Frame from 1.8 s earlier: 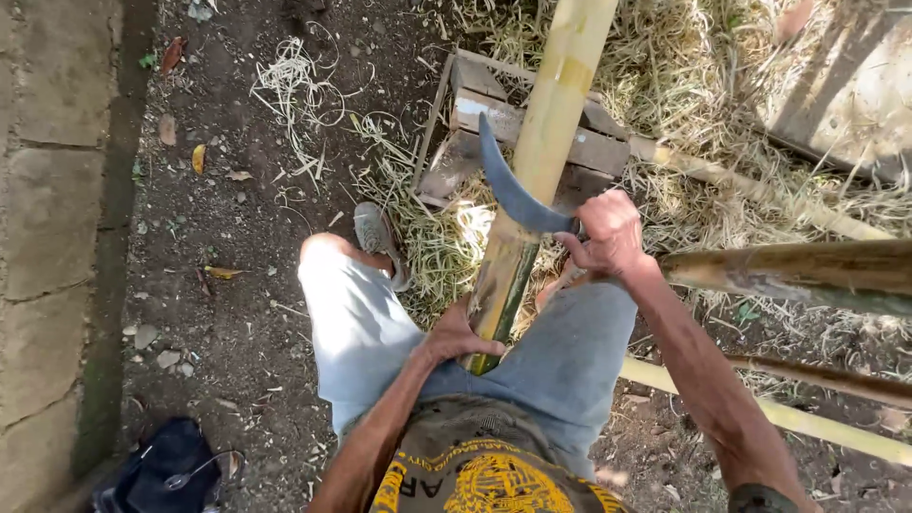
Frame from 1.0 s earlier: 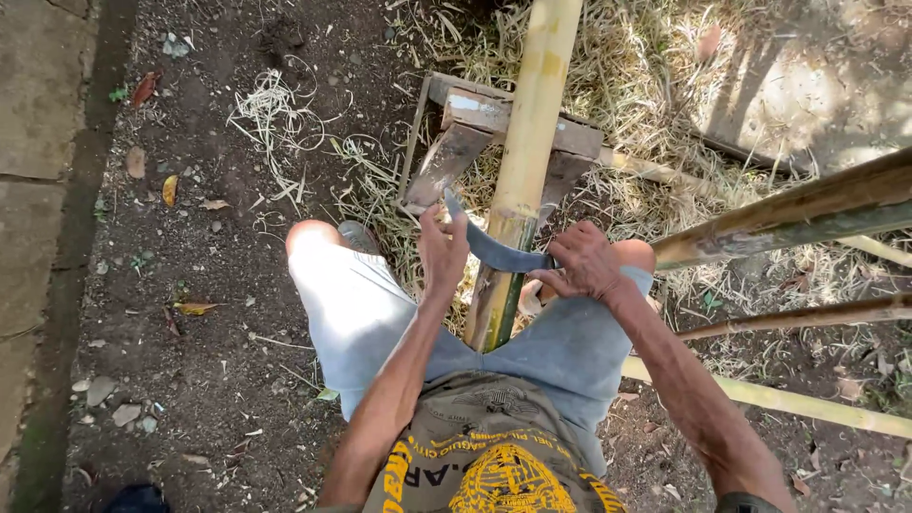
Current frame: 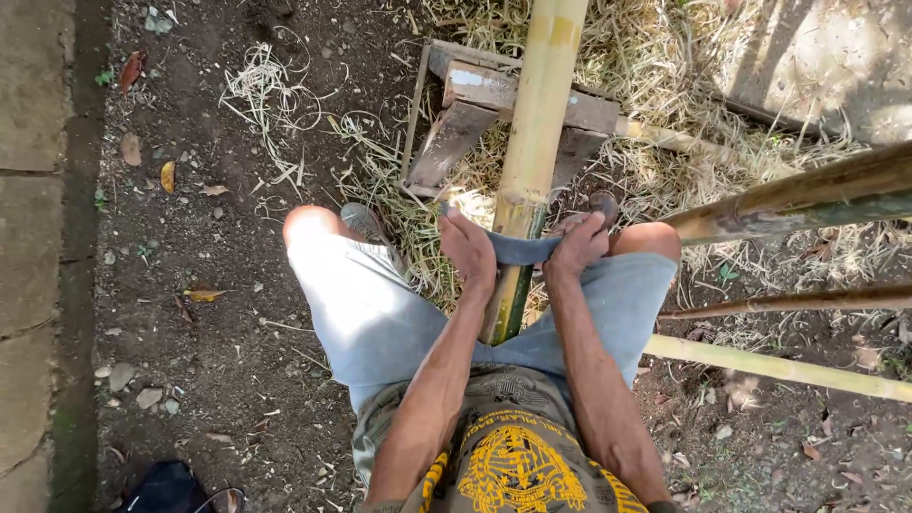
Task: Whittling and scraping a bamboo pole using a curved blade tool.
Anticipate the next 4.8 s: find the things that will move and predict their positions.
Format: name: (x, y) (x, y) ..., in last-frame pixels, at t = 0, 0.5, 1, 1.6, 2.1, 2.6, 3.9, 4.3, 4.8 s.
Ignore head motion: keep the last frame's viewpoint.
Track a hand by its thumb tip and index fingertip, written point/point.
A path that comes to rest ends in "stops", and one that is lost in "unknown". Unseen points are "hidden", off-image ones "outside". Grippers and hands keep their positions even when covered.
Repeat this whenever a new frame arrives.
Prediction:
curved sickle blade: (522, 252) (525, 236) (524, 221) (521, 222) (534, 198) (524, 260) (545, 172) stops
left hand: (451, 209)/(462, 214) (455, 194)/(466, 196) (454, 180)/(468, 192) (454, 183)/(464, 189) (461, 152)/(477, 170) (447, 212)/(458, 227) (501, 175)/(493, 184) (510, 176)/(498, 179) (516, 173)/(495, 164)
right hand: (597, 213)/(579, 219) (603, 185)/(610, 170) (601, 176)/(598, 184) (598, 170)/(594, 175) (612, 161)/(598, 161) (559, 235)/(591, 208) (557, 187)/(569, 170) (561, 190)/(572, 172) (566, 192)/(578, 174)

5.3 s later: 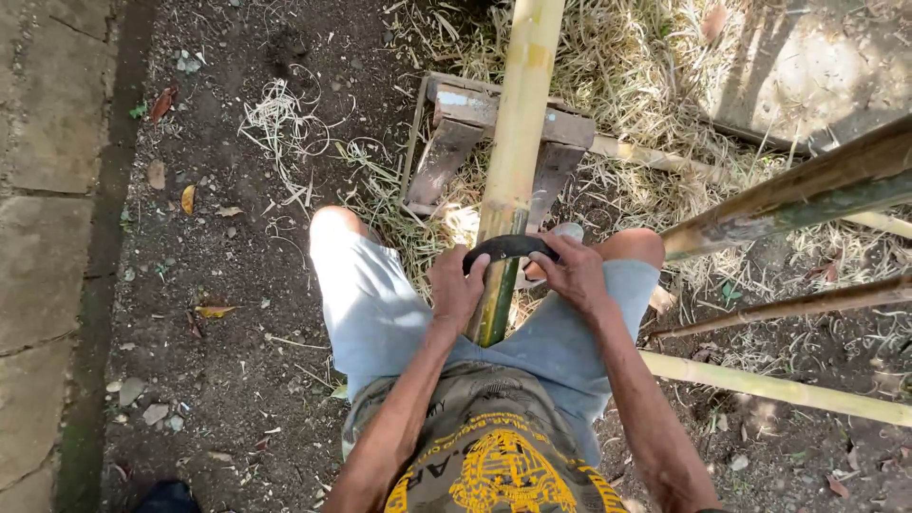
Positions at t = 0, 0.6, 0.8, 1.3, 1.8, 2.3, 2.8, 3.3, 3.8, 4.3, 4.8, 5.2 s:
curved sickle blade: (519, 245) (519, 235) (525, 205) (523, 268) (539, 193) (528, 271) (528, 200) (527, 196) (525, 201) (522, 226) (524, 195) (519, 253)
left hand: (484, 258)/(472, 262) (489, 238)/(485, 242) (488, 212)/(487, 206) (482, 275)/(477, 263) (506, 198)/(502, 197) (485, 285)/(479, 277) (488, 210)/(483, 214) (491, 202)/(485, 203) (488, 214)/(485, 210) (487, 237)/(477, 236) (489, 204)/(484, 204) (482, 264)/(475, 267)
right hand: (535, 256)/(542, 234) (527, 239)/(545, 231) (531, 224)/(554, 221) (533, 270)/(550, 268) (538, 200)/(559, 205) (523, 278)/(545, 276) (521, 211)/(556, 209) (521, 207)/(556, 211) (519, 213)/(557, 215) (519, 237)/(555, 235) (528, 209)/(556, 201) (520, 266)/(544, 254)

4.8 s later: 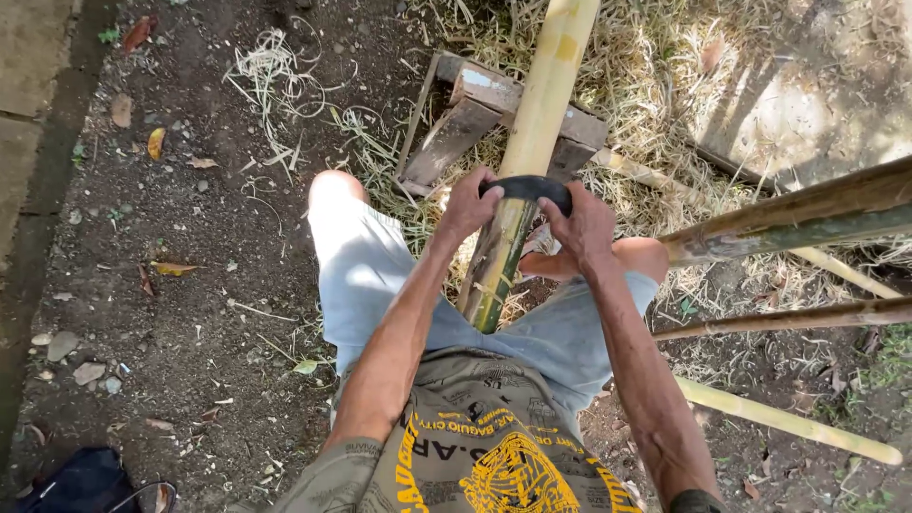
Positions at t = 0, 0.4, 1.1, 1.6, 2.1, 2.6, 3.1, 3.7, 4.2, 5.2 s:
curved sickle blade: (536, 187) (523, 244) (514, 233) (509, 232) (517, 223) (521, 228) (517, 204) (527, 197) (501, 251) (524, 230)
thick partly scraped bamboo pole: (529, 154) (529, 154) (529, 154) (529, 154) (529, 154) (529, 154) (529, 154) (529, 154) (518, 135) (523, 158)
left hand: (498, 191)/(493, 190) (483, 250)/(475, 253) (473, 192)/(471, 200) (443, 192)/(453, 205) (454, 188)/(467, 200) (460, 183)/(464, 173) (452, 174)/(460, 183) (463, 171)/(477, 184) (524, 268)/(486, 237) (516, 265)/(470, 238)
right hand: (539, 201)/(566, 197) (525, 256)/(548, 248) (552, 243)/(577, 213) (579, 197)/(576, 198) (593, 177)/(586, 179) (594, 185)/(586, 187) (597, 151)/(581, 163) (617, 156)/(600, 160) (568, 216)/(552, 223) (573, 214)/(564, 226)

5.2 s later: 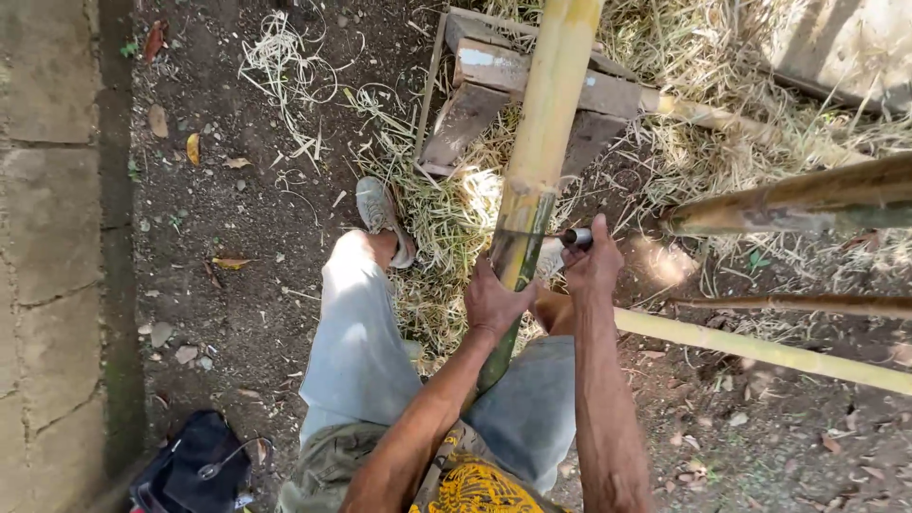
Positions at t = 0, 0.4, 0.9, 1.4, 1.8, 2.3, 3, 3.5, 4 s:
curved sickle blade: (547, 237) (536, 209) (559, 222) (552, 189) (548, 209) (553, 202) (548, 208) (549, 237) (546, 216)
thick partly scraped bamboo pole: (534, 174) (546, 184) (533, 196) stops
left hand: (536, 283)/(487, 254) (550, 279)/(500, 249) (510, 233)/(497, 204) (509, 191)/(513, 194) (509, 212)/(511, 218) (509, 199)/(511, 191) (519, 209)/(520, 211) (511, 241)/(515, 242) (504, 218)/(514, 212)
right hand: (602, 218)/(593, 229) (597, 230)/(588, 233) (617, 231)/(601, 239) (568, 206)/(578, 191) (553, 225)/(571, 230) (563, 215)/(577, 219) (540, 223)/(564, 215) (547, 246)/(574, 251) (538, 228)/(569, 234)

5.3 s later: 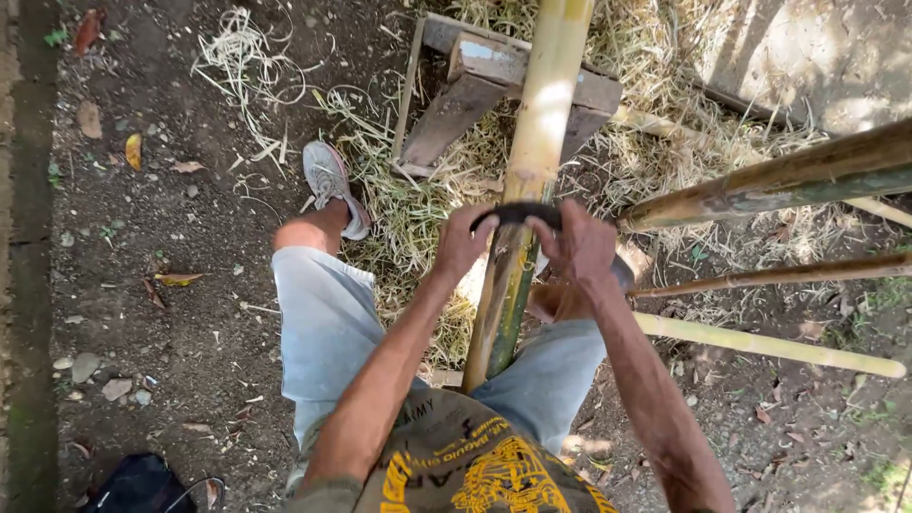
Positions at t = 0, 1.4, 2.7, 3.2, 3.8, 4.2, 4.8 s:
curved sickle blade: (533, 212) (531, 222) (534, 282) (532, 277) (531, 261) (527, 278) (536, 260)
left hand: (492, 219)/(493, 211) (493, 232)/(492, 234) (492, 288)/(490, 292) (492, 286)/(487, 282) (490, 275)/(485, 284) (491, 300)/(483, 303) (498, 282)/(492, 289)
right hand: (532, 220)/(559, 223) (530, 232)/(559, 236) (525, 290)/(546, 286) (526, 287)/(549, 286) (530, 268)/(549, 260) (524, 289)/(547, 280) (532, 270)/(552, 265)

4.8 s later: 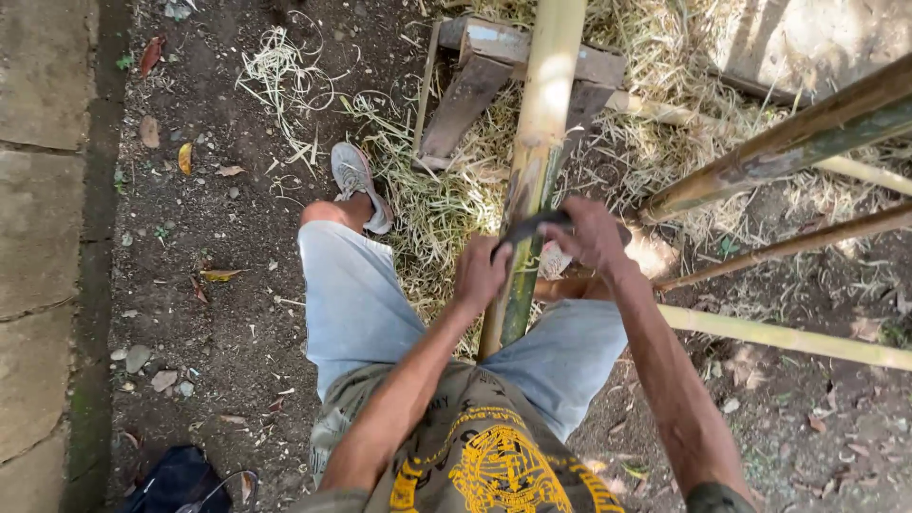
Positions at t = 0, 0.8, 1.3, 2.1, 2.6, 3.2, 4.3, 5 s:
curved sickle blade: (543, 221) (587, 163) (583, 153) (564, 165) (558, 179) (559, 172) (555, 171) (541, 211)
thick partly scraped bamboo pole: (532, 168) (533, 176) (543, 124) (544, 149) stops
left hand: (507, 245)/(501, 254) (526, 293)/(511, 261) (548, 267)/(508, 245) (520, 173)/(516, 176) (514, 190)/(507, 194) (513, 181)/(508, 184) (511, 179)/(505, 184) (498, 222)/(497, 225)
right hand: (539, 229)/(560, 224) (606, 177)/(620, 195) (600, 164)/(613, 177) (559, 178)/(589, 178) (550, 193)/(579, 194) (549, 182)/(582, 186) (549, 182)/(580, 186) (542, 220)/(568, 224)

